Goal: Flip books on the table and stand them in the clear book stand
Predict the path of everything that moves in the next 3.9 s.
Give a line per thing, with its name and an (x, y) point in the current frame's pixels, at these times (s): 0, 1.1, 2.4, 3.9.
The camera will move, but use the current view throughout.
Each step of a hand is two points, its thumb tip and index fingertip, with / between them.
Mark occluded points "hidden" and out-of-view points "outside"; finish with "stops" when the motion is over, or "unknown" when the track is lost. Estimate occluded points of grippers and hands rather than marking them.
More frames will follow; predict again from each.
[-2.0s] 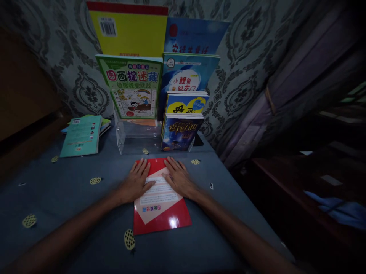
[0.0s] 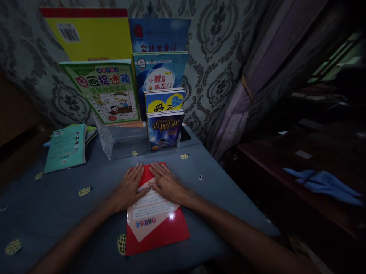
red-bordered picture book: (154, 206) (146, 197) (141, 193) (134, 175)
left hand: (149, 188)/(146, 167) (156, 172)/(155, 165) (161, 210)/(169, 196) (150, 130)/(138, 138)
right hand: (149, 183)/(147, 168) (171, 165)/(165, 160) (174, 172)/(169, 169) (159, 204)/(157, 211)

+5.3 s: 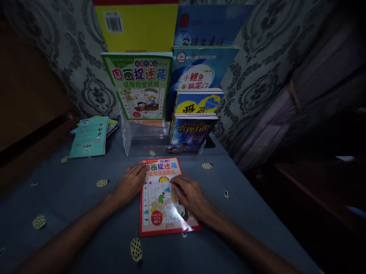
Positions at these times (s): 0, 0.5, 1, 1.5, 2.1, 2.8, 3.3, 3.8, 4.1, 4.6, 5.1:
left hand: (145, 175)/(149, 168) (146, 170)/(149, 168) (146, 170)/(150, 166) (146, 170)/(152, 162) (157, 169)/(162, 163) (165, 168)/(172, 162) (171, 166)/(177, 161) (171, 167)/(178, 161) (174, 169)/(179, 164) (176, 171)/(180, 166) (175, 175)/(181, 170)
right hand: (173, 185)/(168, 186) (150, 172)/(144, 165) (150, 172)/(147, 162) (154, 174)/(152, 162) (162, 172)/(159, 161) (179, 165)/(172, 160) (181, 169)/(172, 161) (184, 178)/(175, 171) (186, 179)/(175, 173) (188, 179)/(177, 176) (184, 183)/(178, 183)

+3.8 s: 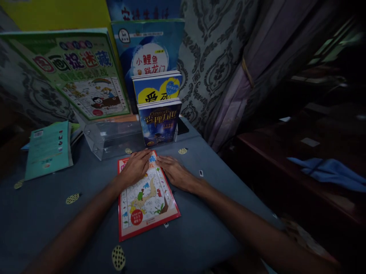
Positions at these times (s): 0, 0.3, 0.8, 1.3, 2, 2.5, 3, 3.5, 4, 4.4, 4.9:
red-bordered picture book: (145, 193) (138, 192) stops
left hand: (148, 161)/(154, 153) (150, 162)/(155, 156) (152, 165)/(156, 158) (152, 168)/(158, 162) (149, 171)/(160, 168) (149, 173)/(162, 170) (149, 176)/(162, 173) (149, 177)/(162, 178) (149, 185)/(162, 183) (150, 189)/(163, 187) (150, 187)/(164, 186)
right hand: (161, 169)/(152, 164) (162, 170)/(151, 167) (164, 169)/(154, 169) (160, 175)/(155, 176) (160, 175)/(158, 180) (165, 187)/(154, 180) (165, 190)/(154, 184) (167, 195)/(155, 189) (167, 201)/(156, 196) (168, 211)/(157, 202) (164, 225)/(156, 201)

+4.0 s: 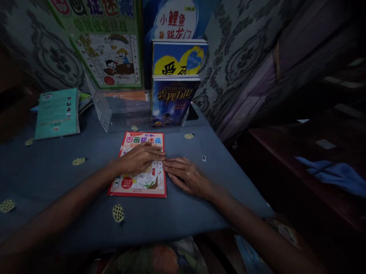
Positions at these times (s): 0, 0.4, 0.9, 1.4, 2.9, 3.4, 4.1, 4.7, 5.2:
red-bordered picture book: (141, 164) (141, 164) (141, 163) (142, 163) (141, 162) (140, 163) (138, 164) (136, 164) (135, 158)
left hand: (153, 160)/(166, 160) (154, 163)/(167, 164) (153, 162)/(167, 163) (153, 163)/(167, 164) (158, 183)/(169, 177) (162, 212)/(167, 191) (125, 218)/(134, 199) (113, 213)/(125, 197) (113, 210)/(123, 196)
right hand: (169, 175)/(159, 169) (168, 184)/(160, 175) (164, 194)/(159, 174) (166, 191)/(159, 175) (172, 196)/(161, 190) (173, 196)/(163, 192) (174, 198)/(162, 192) (143, 214)/(130, 198) (121, 194)/(109, 183)

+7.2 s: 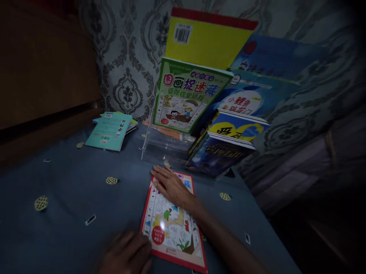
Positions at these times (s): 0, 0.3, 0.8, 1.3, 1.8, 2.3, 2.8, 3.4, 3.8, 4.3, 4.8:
right hand: (154, 182)/(149, 173) (158, 180)/(152, 176) (160, 178)/(154, 173) (187, 186)/(179, 178) (192, 187)/(184, 178) (192, 187)/(184, 178) (201, 181)/(194, 170) (199, 185)/(193, 173) (198, 187)/(191, 174) (199, 187)/(191, 177) (198, 189)/(191, 179)

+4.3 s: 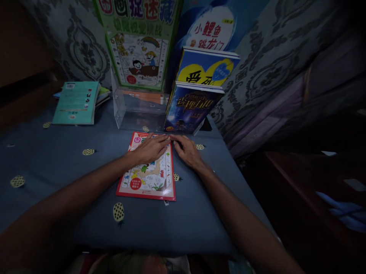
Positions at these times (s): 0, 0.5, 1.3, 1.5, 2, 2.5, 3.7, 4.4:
left hand: (167, 148)/(172, 142) (166, 149)/(173, 145) (167, 148)/(172, 145) (167, 148)/(172, 146) (167, 149)/(172, 147) (167, 149)/(172, 147) (166, 153)/(173, 153) (168, 159)/(174, 159)

